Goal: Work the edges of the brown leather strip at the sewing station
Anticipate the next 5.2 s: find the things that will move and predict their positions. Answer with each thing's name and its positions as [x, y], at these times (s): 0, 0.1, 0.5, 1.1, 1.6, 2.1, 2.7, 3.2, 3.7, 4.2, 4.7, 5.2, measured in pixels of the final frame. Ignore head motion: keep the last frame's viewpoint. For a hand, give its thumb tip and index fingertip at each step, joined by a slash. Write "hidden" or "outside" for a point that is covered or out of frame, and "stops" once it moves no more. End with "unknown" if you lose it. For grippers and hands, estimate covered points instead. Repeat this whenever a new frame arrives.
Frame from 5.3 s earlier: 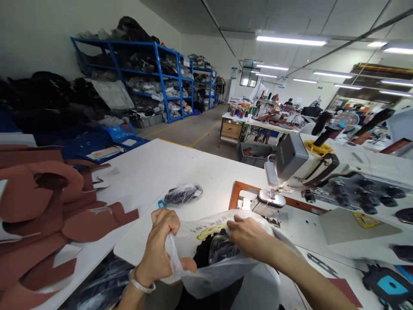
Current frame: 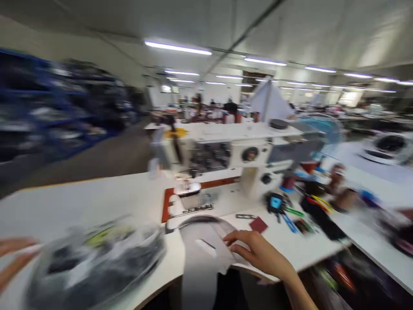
large translucent plastic bag of black parts: [97, 265] [97, 265] outside [62, 302] outside [101, 306] [90, 308] [89, 308] [111, 288] [107, 294] [116, 298] [128, 292]
right hand: [231, 247]/[223, 243] [177, 241]/[169, 235] [92, 262]/[76, 271] [102, 271]/[89, 280] [128, 239]/[118, 235] [25, 279]/[4, 295] [70, 273]/[73, 280] [32, 270]/[77, 265] [114, 231]/[124, 237] [58, 260]/[85, 254] [64, 280]/[70, 279] [103, 272]/[96, 275]

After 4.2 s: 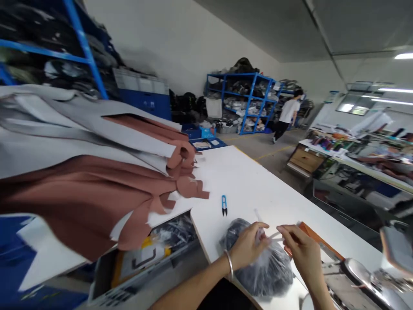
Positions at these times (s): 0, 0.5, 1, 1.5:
large translucent plastic bag of black parts: [259, 263] [258, 271] [266, 281] outside
left hand: [268, 240]/[269, 228] [272, 252]/[274, 256] [271, 262]/[274, 259] [263, 270]/[259, 271]
right hand: [281, 229]/[281, 234] [269, 238]/[262, 234] [280, 259]/[271, 250] [271, 276]/[266, 277]

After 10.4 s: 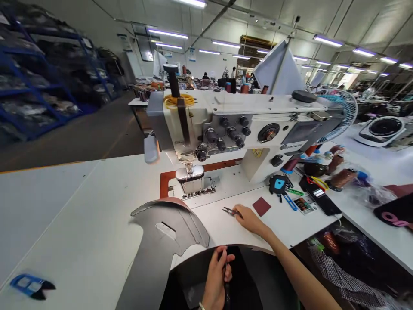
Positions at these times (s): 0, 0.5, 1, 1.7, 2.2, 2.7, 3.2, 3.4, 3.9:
metal thread snips: [230, 212] [229, 236] [232, 223] [229, 235] [230, 238] [228, 235] [228, 239] [227, 237] [228, 241]
awl with dark handle: [226, 282] [226, 277] [223, 274] [223, 275] [225, 279] [223, 276] [224, 278] [223, 280] [226, 282]
left hand: [227, 247]/[225, 247] [226, 244]/[225, 251] [227, 244]/[223, 256] [228, 244]/[224, 255] [225, 245]/[225, 251] [227, 245]/[223, 257] [226, 245]/[222, 255] [225, 246]/[225, 256] [226, 249]/[222, 251]
right hand: [237, 214]/[232, 214] [228, 237]/[229, 239] [232, 224]/[231, 229] [227, 239]/[230, 241] [227, 240]/[229, 242] [226, 238]/[229, 241] [226, 242]/[228, 243] [226, 239]/[229, 242] [225, 243]/[229, 244]

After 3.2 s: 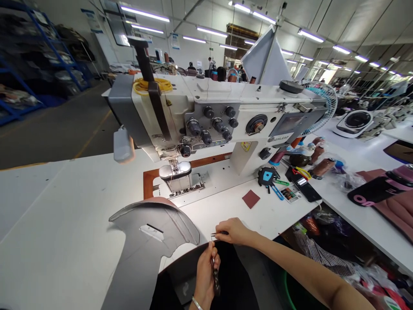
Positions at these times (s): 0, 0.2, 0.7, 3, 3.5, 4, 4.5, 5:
brown leather strip with grey backing: [147, 239] [147, 239] [147, 239] hidden hidden [151, 219] [149, 199] [129, 170]
metal thread snips: [219, 234] [218, 233] [219, 236] [203, 201] [203, 201] [203, 201] [203, 201] hidden
awl with dark handle: [216, 275] [215, 276] [218, 278] [264, 206] [263, 206] [265, 207] [244, 210] [194, 181]
right hand: [217, 238]/[219, 239] [217, 235]/[220, 237] [216, 240]/[220, 240] [250, 193]/[250, 204] [251, 193]/[251, 204] [252, 194]/[250, 204] [228, 194]/[221, 201] [174, 167]/[171, 181]

